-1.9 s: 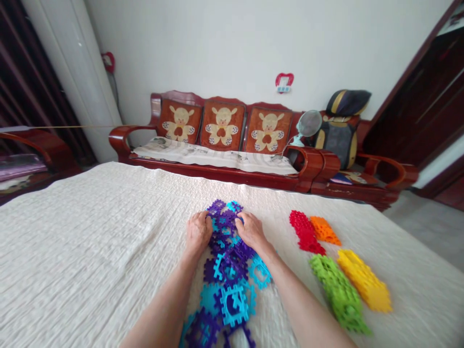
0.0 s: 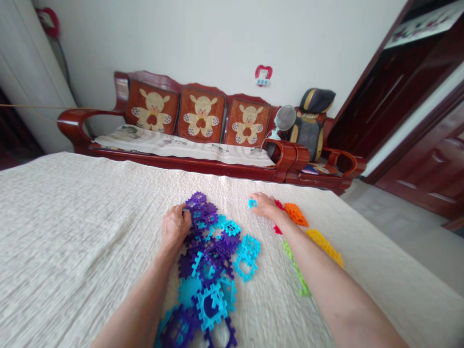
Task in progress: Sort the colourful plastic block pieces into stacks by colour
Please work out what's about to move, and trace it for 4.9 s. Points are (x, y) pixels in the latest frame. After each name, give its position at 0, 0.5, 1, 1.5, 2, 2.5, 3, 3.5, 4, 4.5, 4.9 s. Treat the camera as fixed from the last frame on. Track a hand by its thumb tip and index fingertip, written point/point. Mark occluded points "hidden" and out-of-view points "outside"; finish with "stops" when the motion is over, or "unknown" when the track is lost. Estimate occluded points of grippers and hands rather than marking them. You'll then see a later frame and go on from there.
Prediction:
light blue plastic block piece: (231, 228) (230, 226) (240, 219) (239, 219) (254, 202) stops
light blue plastic block piece: (251, 245) (251, 245) (251, 245) (251, 245) (251, 245) (251, 245) (251, 245) (237, 240) (222, 236) (244, 227) (244, 231)
right hand: (255, 208)/(248, 199) (226, 232)/(228, 221) (242, 212)/(237, 214) (239, 226)/(236, 216) (256, 207)/(250, 201) (254, 210)/(247, 200) (256, 210)/(247, 198) (234, 254)/(234, 232) (219, 244)/(216, 227) (246, 234)/(243, 217) (246, 241)/(240, 223)

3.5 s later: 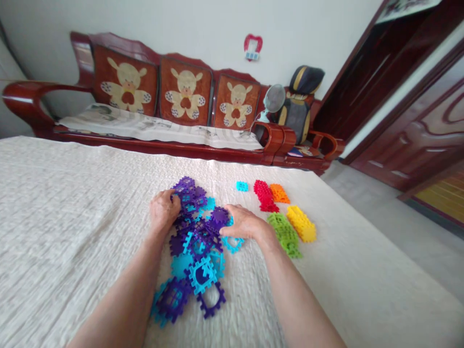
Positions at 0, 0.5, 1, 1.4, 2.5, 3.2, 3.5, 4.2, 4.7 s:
light blue plastic block piece: (224, 220) (209, 216) (231, 207) (231, 210) (240, 183) stops
solid light blue block piece: (210, 204) (210, 204) (210, 204) (210, 204) (210, 204) (210, 204) (193, 197) (210, 198) (211, 198)
right hand: (223, 231)/(222, 212) (209, 223)/(205, 208) (234, 212)/(231, 198) (234, 219)/(229, 203) (244, 187)/(238, 179) (207, 199)/(211, 198) (200, 200)/(205, 198) (222, 206)/(214, 194) (223, 205)/(209, 193)

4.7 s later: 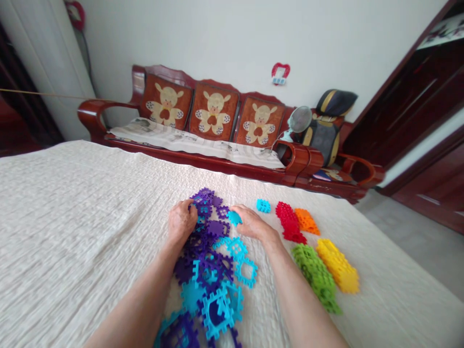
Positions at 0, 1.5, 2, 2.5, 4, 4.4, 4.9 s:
solid light blue block piece: (234, 217) (263, 203) (263, 203) (263, 203) hidden hidden hidden
light blue plastic block piece: hidden (200, 217) (200, 217) (201, 207) (262, 200) stops
left hand: (193, 206)/(194, 201) (185, 205)/(190, 198) (187, 195)/(193, 204) (192, 207)/(194, 198) stops
right hand: (242, 225)/(228, 210) (212, 207)/(203, 199) (212, 208)/(208, 204) (206, 209)/(206, 200) (267, 203)/(258, 192) (271, 204)/(261, 192) (240, 250)/(233, 237)

